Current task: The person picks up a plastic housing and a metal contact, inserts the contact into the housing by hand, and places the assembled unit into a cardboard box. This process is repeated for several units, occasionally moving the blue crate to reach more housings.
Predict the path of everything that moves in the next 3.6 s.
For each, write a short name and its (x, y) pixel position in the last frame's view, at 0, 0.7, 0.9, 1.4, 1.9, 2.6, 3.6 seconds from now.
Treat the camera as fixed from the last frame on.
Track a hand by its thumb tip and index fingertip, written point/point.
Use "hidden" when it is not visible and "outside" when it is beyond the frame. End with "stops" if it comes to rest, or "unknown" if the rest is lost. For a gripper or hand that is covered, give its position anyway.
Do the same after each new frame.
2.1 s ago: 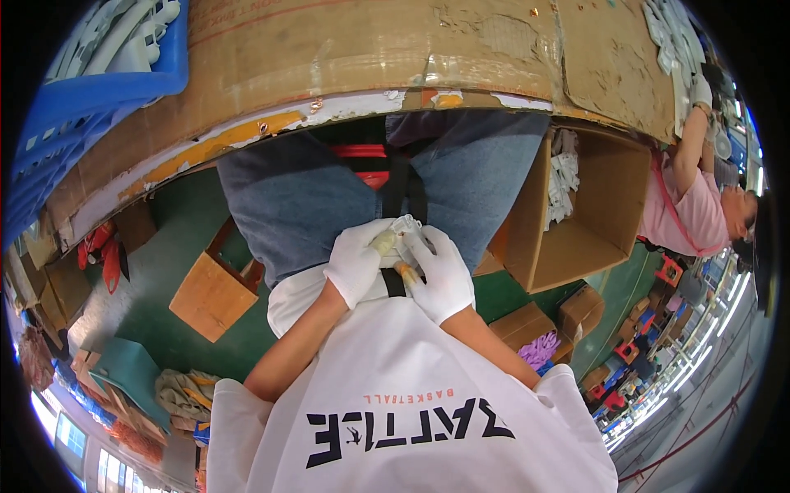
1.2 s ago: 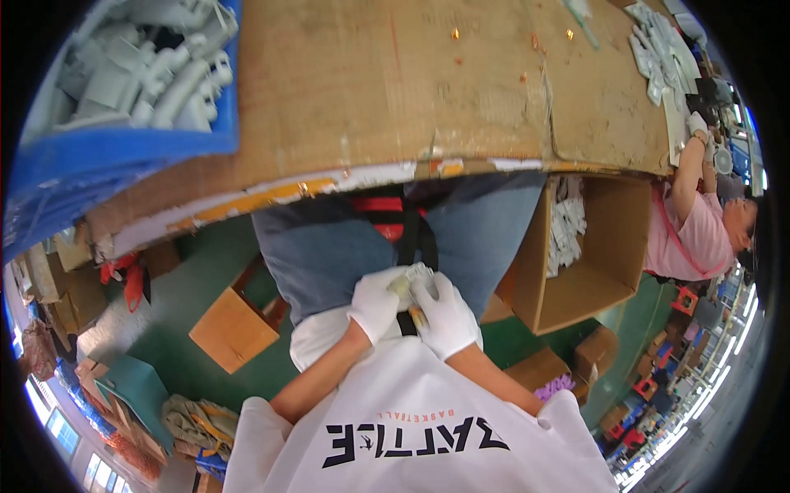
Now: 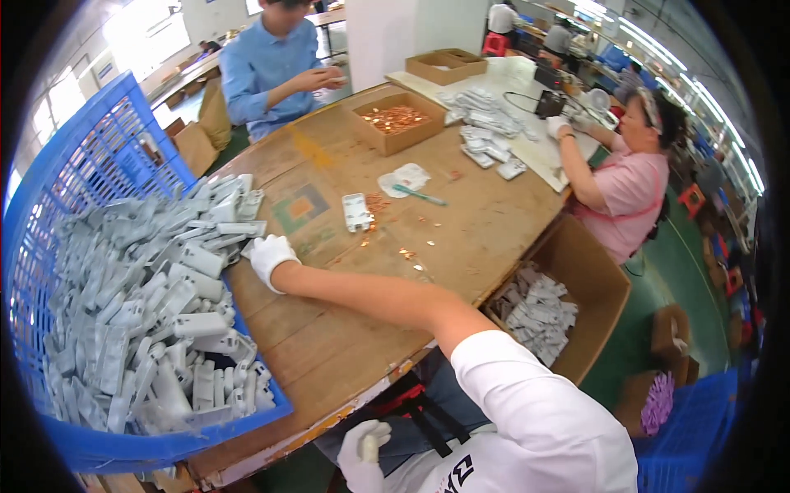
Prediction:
white plastic housing: (248, 249) (363, 375) (365, 385) (373, 397) (367, 381) (406, 410) (444, 457)
left hand: (371, 432)/(373, 420) (367, 380)/(353, 354) (368, 389)/(348, 363) (378, 404)/(355, 373) (371, 390)/(355, 370) (415, 413)/(387, 397) (447, 459)/(443, 454)
right hand: (262, 261)/(261, 255) (381, 262)/(373, 247) (355, 259)/(348, 248) (336, 255)/(335, 250) (355, 260)/(349, 250) (410, 408)/(400, 399) (455, 455)/(452, 450)

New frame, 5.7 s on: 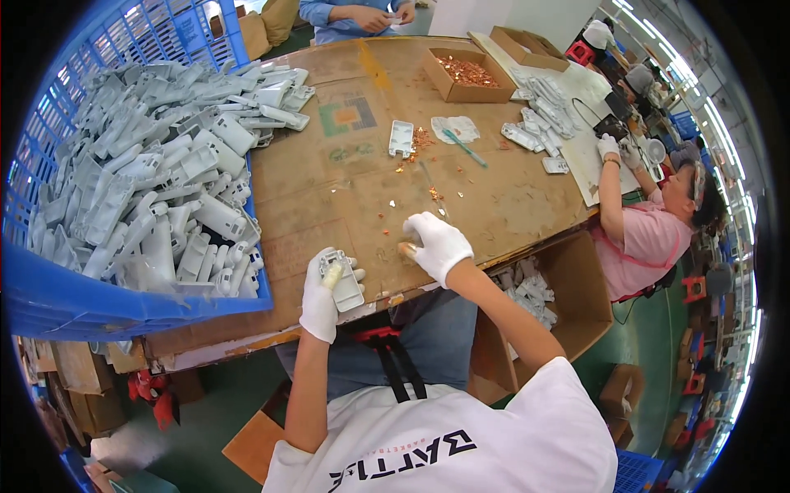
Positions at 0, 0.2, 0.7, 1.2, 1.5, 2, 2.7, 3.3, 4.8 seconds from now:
white plastic housing: (342, 280) (342, 281) (348, 281) (349, 281) (351, 282) (355, 289) (398, 360) (416, 400) (410, 415)
left hand: (335, 264)/(334, 252) (346, 279)/(330, 250) (351, 290)/(338, 252) (352, 288)/(342, 255) (353, 287)/(343, 255) (358, 295)/(343, 264) (401, 366)/(392, 348) (406, 404)/(406, 394) (401, 411)/(401, 407)
right hand: (400, 250)/(406, 235) (387, 233)/(388, 223) (383, 227)/(389, 224) (440, 198)/(443, 191) (450, 192)/(443, 186) (440, 196)/(440, 193) (400, 358)/(398, 340) (419, 399)/(415, 389) (413, 413)/(411, 405)

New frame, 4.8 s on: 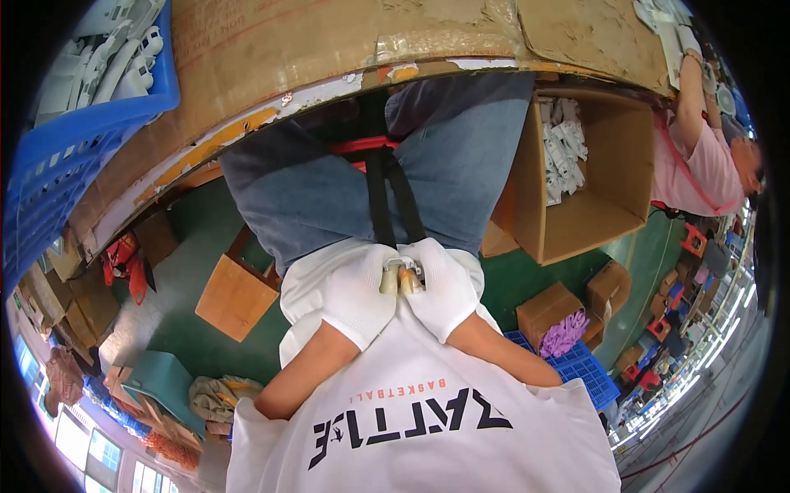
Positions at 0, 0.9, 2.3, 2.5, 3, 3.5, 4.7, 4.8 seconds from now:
white plastic housing: hidden hidden (362, 32) (354, 40) (376, 41) (391, 26) (349, 31) (349, 30)
left hand: (391, 267)/(391, 260) (319, 168)/(312, 133) (366, 48)/outside (353, 60)/outside (375, 51)/(366, 2) (393, 34)/outside (353, 41)/(328, 10) (352, 39)/(328, 10)

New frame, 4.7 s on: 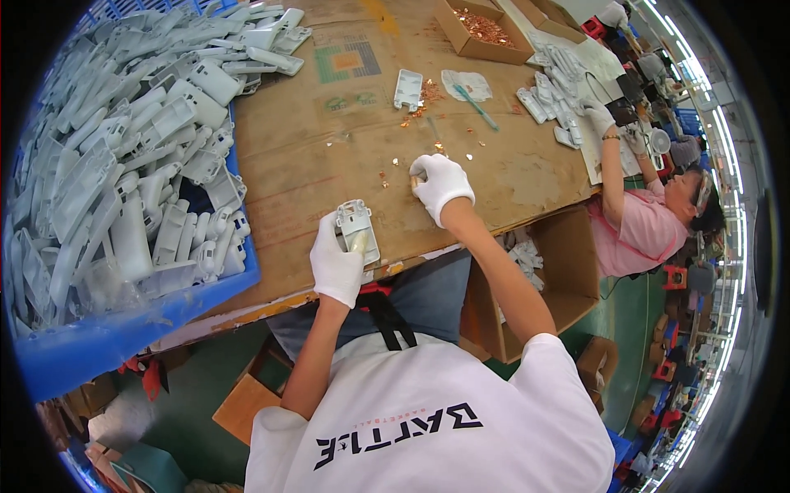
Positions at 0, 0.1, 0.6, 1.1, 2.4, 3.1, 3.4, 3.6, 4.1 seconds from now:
white plastic housing: (358, 230) (357, 230) (370, 227) (379, 254) (417, 335) stops
left hand: (360, 237)/(344, 214) (360, 236)/(344, 214) (373, 232)/(358, 210) (381, 263)/(370, 242) (406, 330)/(408, 324) (406, 328)/(407, 321) (406, 321)/(417, 322) (404, 324)/(416, 323) (405, 316)/(418, 318)
right hand: (418, 180)/(417, 172) (418, 182)/(415, 175) (410, 192)/(408, 184) (381, 251)/(385, 238) (423, 346)/(417, 328) (431, 340)/(417, 325) (428, 344)/(417, 330) (426, 346)/(415, 332) (426, 343)/(409, 329)

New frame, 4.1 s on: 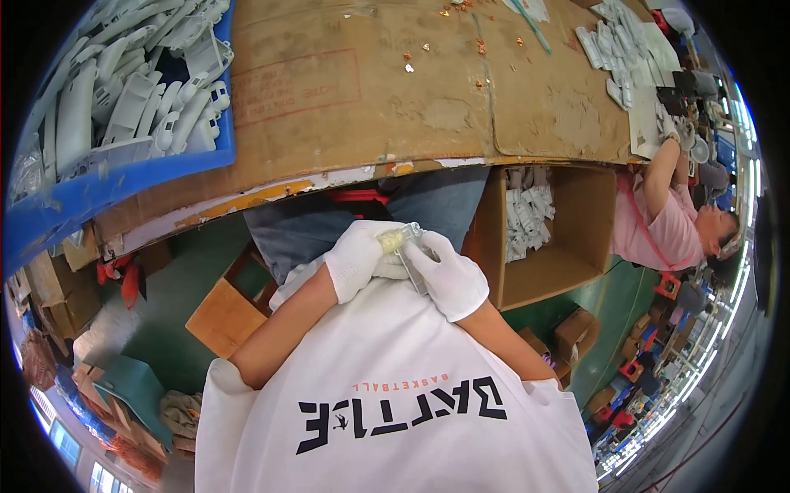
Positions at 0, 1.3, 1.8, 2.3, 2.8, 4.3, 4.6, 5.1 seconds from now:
white plastic housing: hidden hidden hidden hidden (366, 73) (349, 93) (357, 84) (384, 224)
small copper contacts pile: hidden outside (472, 1) (459, 43) stops
left hand: (405, 231)/(419, 237) outside outside outside (358, 50)/(355, 42) (349, 86)/(339, 58) (354, 88)/(341, 55) (379, 225)/(376, 191)
right hand: (423, 269)/(407, 249) (490, 11)/(487, 2) outside (457, 57)/(436, 48) (454, 82)/(447, 70) (371, 82)/(368, 69) (372, 86)/(367, 73) (390, 211)/(388, 198)

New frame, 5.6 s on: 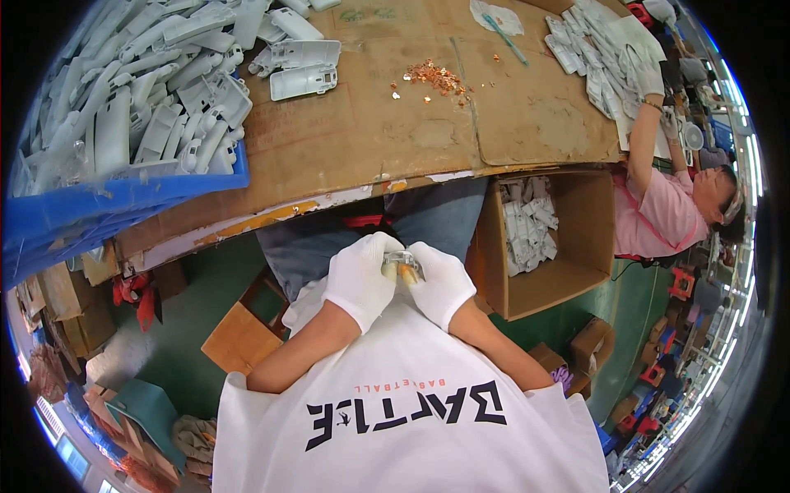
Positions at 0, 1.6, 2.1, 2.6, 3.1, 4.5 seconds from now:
white plastic housing: (304, 81) hidden (354, 112) (352, 112) (350, 110) (402, 86)
left hand: (389, 260)/(394, 250) (323, 99)/(321, 93) (354, 117)/(346, 87) (355, 116)/(342, 90) (340, 102)/(341, 93) (365, 87)/(362, 52)
right hand: (405, 269)/(407, 262) (428, 64)/(430, 61) (366, 97)/(358, 86) (361, 94)/(365, 86) (358, 102)/(357, 90) (407, 75)/(409, 68)

